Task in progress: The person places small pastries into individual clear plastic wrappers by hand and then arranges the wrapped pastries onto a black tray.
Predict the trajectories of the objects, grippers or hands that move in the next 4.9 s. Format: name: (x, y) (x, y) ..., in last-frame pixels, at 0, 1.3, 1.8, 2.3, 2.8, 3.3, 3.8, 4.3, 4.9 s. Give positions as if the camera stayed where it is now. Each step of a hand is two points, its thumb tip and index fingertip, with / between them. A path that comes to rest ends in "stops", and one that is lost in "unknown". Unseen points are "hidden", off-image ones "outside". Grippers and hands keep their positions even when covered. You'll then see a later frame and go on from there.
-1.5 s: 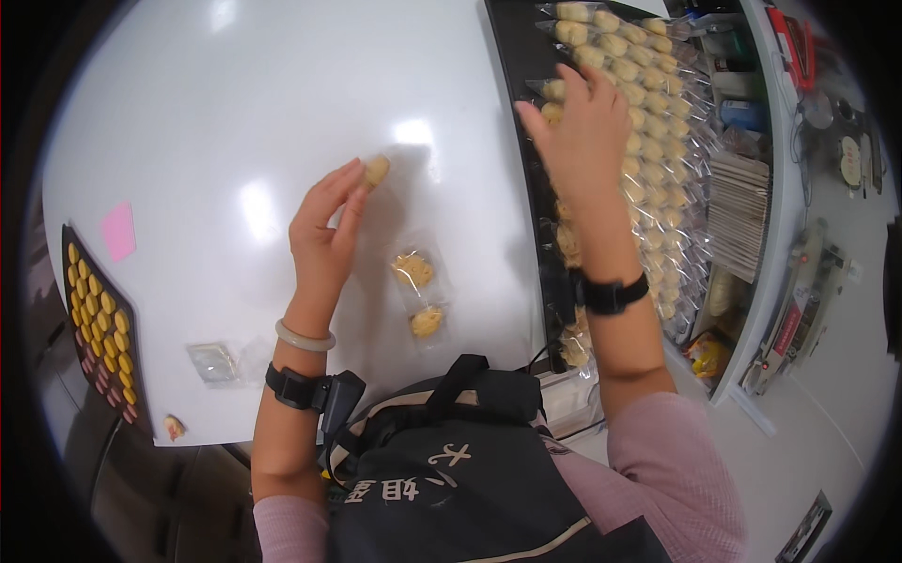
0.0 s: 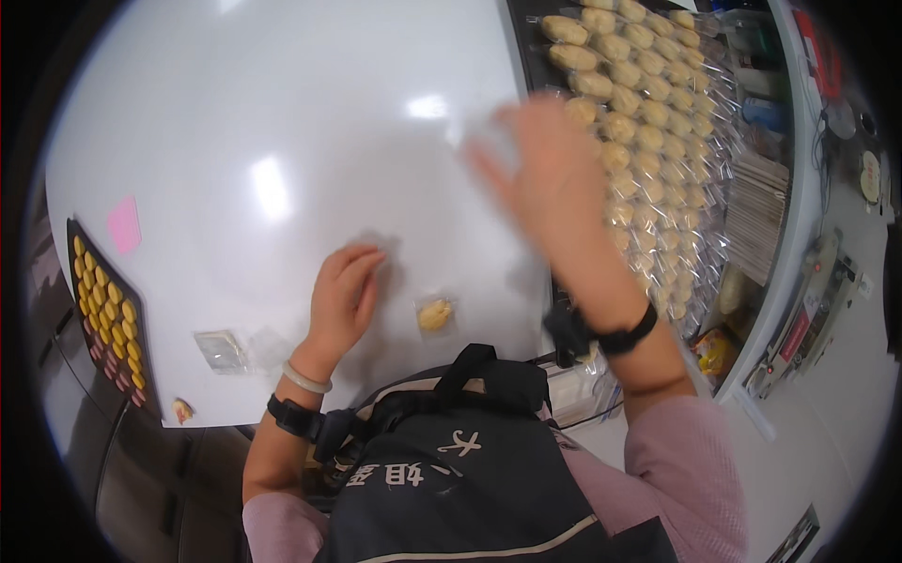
stack of clear plastic wrappers: (221, 350) (221, 350) (221, 350) (221, 350) (221, 350) (221, 350) (224, 345) (232, 343) (253, 329)
single clear plastic wrapper: (269, 349) (269, 349) (269, 349) (269, 349) (280, 295) (311, 348) (305, 347) (287, 354) (277, 339)
left hand: (371, 275)/(381, 251) (279, 271)/(273, 251) unknown
right hand: (478, 160)/(512, 123) (443, 282)/(456, 260) (405, 426)/(404, 418) (348, 440)/(341, 431) (291, 292)/(299, 259) (315, 330)/(315, 305) (305, 325)/(308, 316) (301, 345)/(301, 340) (301, 328)/(301, 310)

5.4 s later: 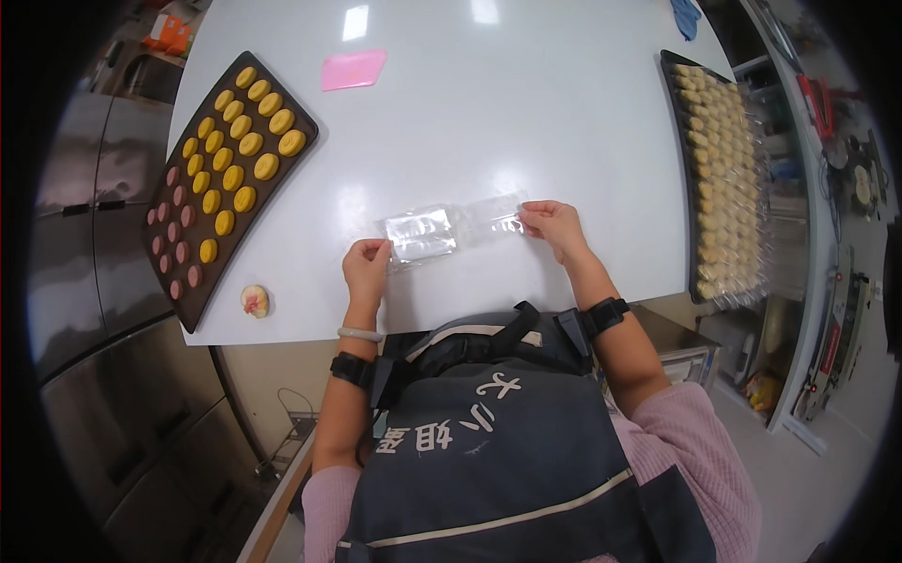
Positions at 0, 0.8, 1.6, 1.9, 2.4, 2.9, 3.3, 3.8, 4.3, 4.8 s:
stack of clear plastic wrappers: (420, 234) (423, 234) (422, 233) (424, 237) (423, 231) (425, 236) (428, 243) (426, 244) (416, 260) (382, 330)
single clear plastic wrapper: (495, 217) (487, 213) (469, 219) (460, 234) (467, 225) (463, 232) hidden hidden hidden hidden
left hand: (388, 243)/(383, 244) (391, 241)/(388, 243) (391, 242)/(388, 244) (392, 242)/(388, 244) (392, 242)/(388, 244) (392, 242)/(389, 245) (396, 244)/(393, 247) (410, 246)/(406, 236) (402, 260)/(402, 247) (363, 329)/(375, 315)
right hand: (523, 213)/(524, 208) (512, 204)/(511, 202) (487, 222)/(486, 216) (483, 234)/(479, 228) (490, 233)/(487, 223) (477, 226)/(473, 226) (452, 241)/(465, 252) (454, 241)/(450, 232) (438, 257)/(449, 221) (408, 277)/(393, 267)

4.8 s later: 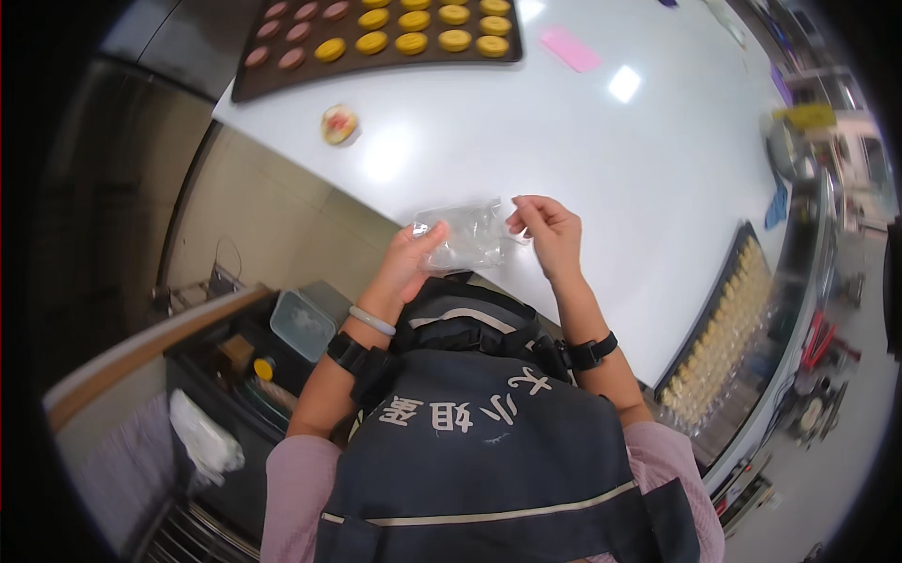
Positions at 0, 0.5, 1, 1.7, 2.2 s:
stack of clear plastic wrappers: (458, 238) (323, 318) (295, 347) (431, 204) (452, 182)
left hand: (442, 223)/(453, 222) (325, 326)/(328, 299) (286, 347)/(288, 335) (375, 345)/(373, 343) (366, 330)/(362, 326)
right hand: (520, 216)/(513, 199) (336, 275)/(334, 261) (305, 313)/(304, 302) (436, 212)/(438, 215) (462, 185)/(449, 190)

